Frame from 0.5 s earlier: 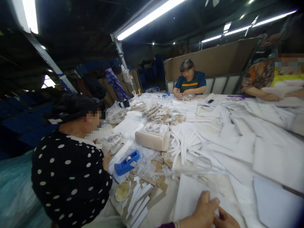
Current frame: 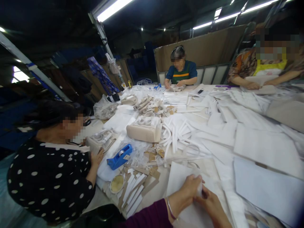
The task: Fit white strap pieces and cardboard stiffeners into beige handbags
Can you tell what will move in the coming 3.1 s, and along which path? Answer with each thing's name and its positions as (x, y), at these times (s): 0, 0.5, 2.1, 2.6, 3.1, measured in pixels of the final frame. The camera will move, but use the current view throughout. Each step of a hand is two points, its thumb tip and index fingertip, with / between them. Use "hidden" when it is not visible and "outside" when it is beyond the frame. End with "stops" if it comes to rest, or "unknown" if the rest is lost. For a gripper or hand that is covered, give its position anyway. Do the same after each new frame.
folded strap in white wrapping: (200, 188) (199, 185) (205, 187) (211, 192) (220, 206)
right hand: (196, 195)/(193, 187) (198, 193)/(199, 191) (228, 206)/(228, 199) outside/(238, 226) (225, 222)/(223, 216)

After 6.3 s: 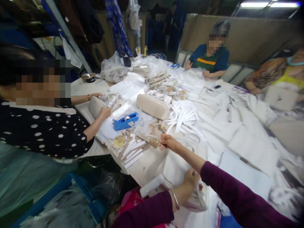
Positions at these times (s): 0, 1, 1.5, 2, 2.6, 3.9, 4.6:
folded strap in white wrapping: (196, 175) (201, 174) (202, 175) (199, 176) (195, 170) (200, 177) (207, 172)
left hand: (204, 174)/(201, 174) (210, 175)/(203, 175) (209, 175)/(203, 175) (204, 176)/(202, 173) (204, 174)/(201, 173) (206, 173)/(205, 173) (211, 176)/(207, 175)
right hand: (159, 142)/(161, 140) (208, 178)/(210, 180) (219, 185)/(215, 178) (202, 169)/(201, 170) (195, 168)/(190, 164) (202, 170)/(197, 167) outside

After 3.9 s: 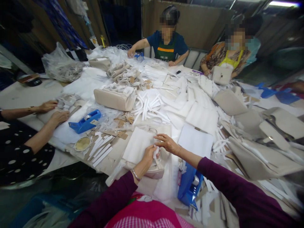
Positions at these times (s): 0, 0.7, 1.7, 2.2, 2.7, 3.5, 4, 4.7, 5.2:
folded strap in white wrapping: (156, 152) (162, 146) (161, 146) (156, 146) (156, 145) (159, 143) (158, 143) (157, 146) (157, 146)
left hand: (159, 147)/(159, 148) (163, 148)/(162, 148) (162, 147)/(158, 144) (159, 146)/(154, 142) (159, 145)/(155, 144) (159, 146)/(158, 145) (159, 146)/(160, 146) (133, 127)/(136, 123) (142, 112)/(145, 110)
right hand: (159, 146)/(155, 145) (205, 203)/(205, 199) (190, 216)/(192, 224) (159, 146)/(158, 148) (158, 145)/(159, 144) (162, 147)/(163, 142) (156, 142)/(160, 141) (162, 145)/(166, 141) (165, 142)/(167, 137)

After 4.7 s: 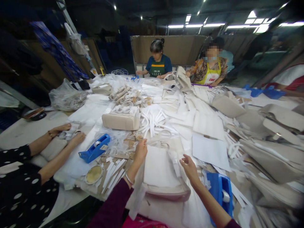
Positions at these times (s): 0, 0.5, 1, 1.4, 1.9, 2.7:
long beige strap in clear sleeve: (154, 142) (154, 142) (149, 142) (136, 144) (177, 183) (178, 162)
left hand: (147, 147)/(149, 142) (152, 130)/(155, 127) unknown
right hand: (181, 161)/(183, 156) (184, 157)/(184, 152) (178, 147)/(175, 143) (168, 137)/(160, 141) (171, 122)/(165, 122) (180, 172)/(176, 175)

